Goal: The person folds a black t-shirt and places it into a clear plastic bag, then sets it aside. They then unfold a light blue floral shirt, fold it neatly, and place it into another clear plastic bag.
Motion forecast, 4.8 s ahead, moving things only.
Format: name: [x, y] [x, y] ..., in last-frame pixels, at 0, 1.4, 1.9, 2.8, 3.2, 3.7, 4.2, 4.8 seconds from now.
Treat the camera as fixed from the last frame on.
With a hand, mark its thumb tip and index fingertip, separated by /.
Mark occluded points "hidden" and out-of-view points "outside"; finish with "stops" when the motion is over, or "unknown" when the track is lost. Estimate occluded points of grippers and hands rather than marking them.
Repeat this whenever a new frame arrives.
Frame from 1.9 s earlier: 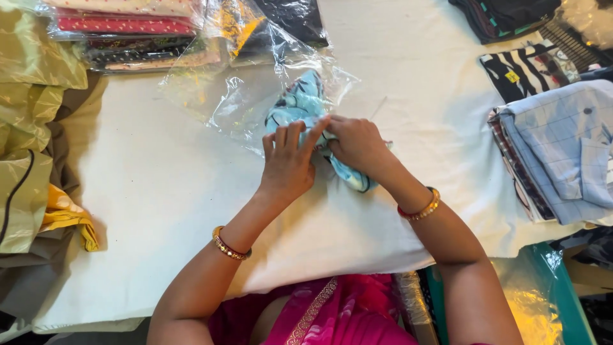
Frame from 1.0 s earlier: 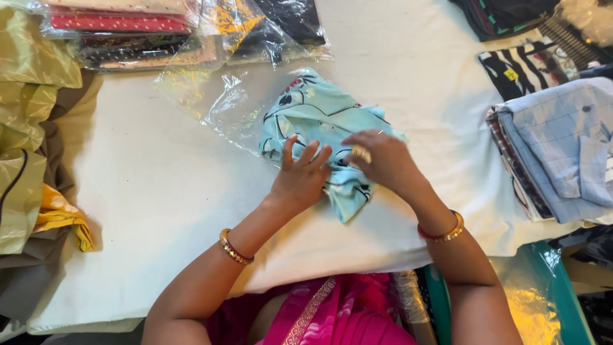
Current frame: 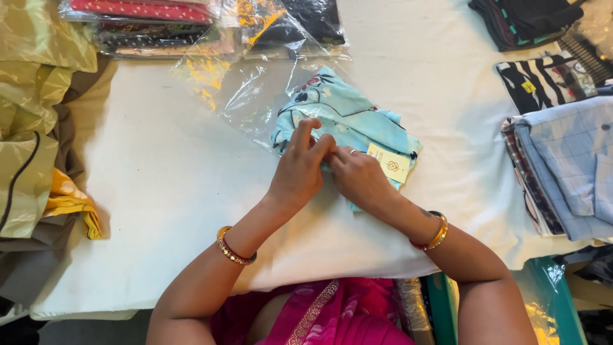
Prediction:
light blue floral shirt: [341, 129] [340, 135] [338, 139] [317, 126] [315, 129] [277, 117] [282, 111] [261, 99]
clear plastic bag: [268, 94] [264, 96] [265, 103] [275, 98] [275, 99] [265, 103] [276, 101] [283, 107]
left hand: [319, 156]/[329, 145] [336, 168]/[344, 158] [326, 197]/[365, 180] [329, 153]/[337, 145] [333, 159]/[346, 138] [347, 163]/[363, 129] [368, 157]/[386, 122] [369, 168]/[390, 130]
right hand: [337, 171]/[330, 153] [321, 156]/[307, 133] [382, 140]/[395, 116] [362, 173]/[348, 144] [371, 174]/[353, 154] [334, 155]/[328, 132] [335, 148]/[322, 127] [324, 118]/[301, 97]

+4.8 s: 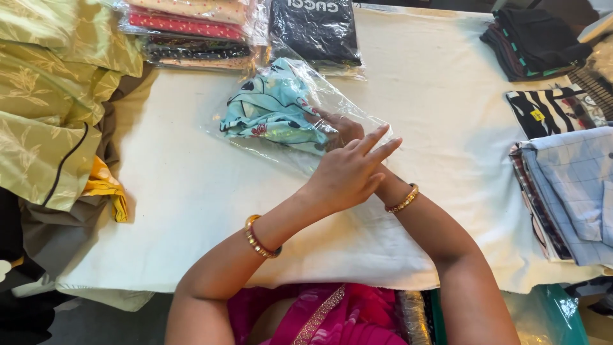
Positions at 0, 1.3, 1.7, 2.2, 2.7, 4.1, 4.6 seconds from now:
light blue floral shirt: [278, 108] [293, 123] [291, 124] [290, 124] [289, 126] [290, 118] [293, 122]
clear plastic bag: [297, 117] [298, 127] [298, 127] [297, 128] [297, 130] [300, 131] [303, 130]
left hand: [374, 177]/[395, 142] [288, 140]/[289, 125] [290, 141]/[291, 127] [290, 141]/[291, 130] [291, 143]/[292, 133] [322, 184]/[321, 163] [342, 245]/[372, 207]
right hand: [334, 128]/[314, 108] [334, 178]/[321, 162] [327, 161]/[329, 147] [335, 169]/[322, 159] [321, 148]/[307, 133] [307, 183]/[284, 153] [321, 182]/[297, 167]

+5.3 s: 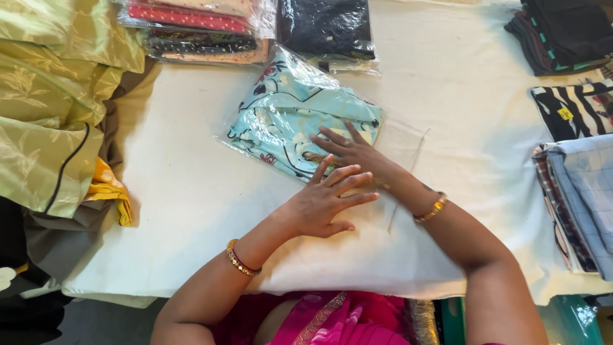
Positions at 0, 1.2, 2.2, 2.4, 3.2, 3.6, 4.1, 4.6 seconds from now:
light blue floral shirt: [302, 118] [342, 108] [339, 131] stops
clear plastic bag: [316, 128] [344, 124] [339, 131] stops
left hand: [353, 229]/[377, 197] [269, 163]/[309, 146] [291, 170]/[283, 144] [314, 154]/[326, 118] [341, 122]/[332, 92] [337, 120]/[329, 87] stops
right hand: [329, 180]/[308, 157] [417, 178]/[410, 150] [389, 170]/[395, 177] [373, 160]/[376, 127] [343, 132]/[344, 97] [342, 122]/[351, 88] [341, 125]/[346, 95] [341, 121]/[348, 89]

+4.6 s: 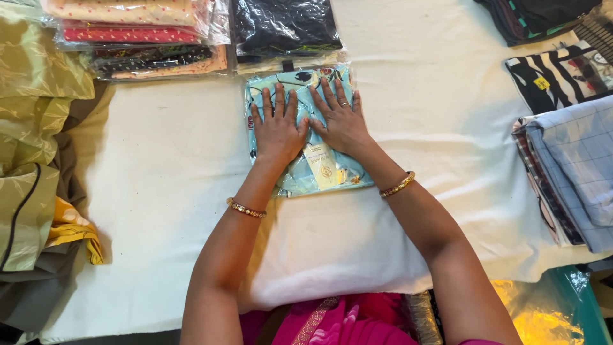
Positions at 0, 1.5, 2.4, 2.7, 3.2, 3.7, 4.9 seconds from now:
light blue floral shirt: [306, 130] [305, 130] [308, 122] [309, 124] [315, 138] [316, 138] [340, 22]
clear plastic bag: [306, 130] [308, 146] [310, 139] [310, 134] [315, 138] [316, 138] [340, 19]
left hand: [305, 119]/[291, 90] [254, 154]/[239, 171] [254, 194]/[254, 170] [259, 187]/[256, 167] [250, 205]/[258, 202] [264, 180]/[250, 149] [255, 24]/outside
right hand: [310, 122]/[313, 87] [374, 174]/[380, 157] [382, 173]/[378, 154] [372, 167]/[377, 148] [391, 188]/[385, 183] [381, 166]/[382, 142] [408, 28]/outside

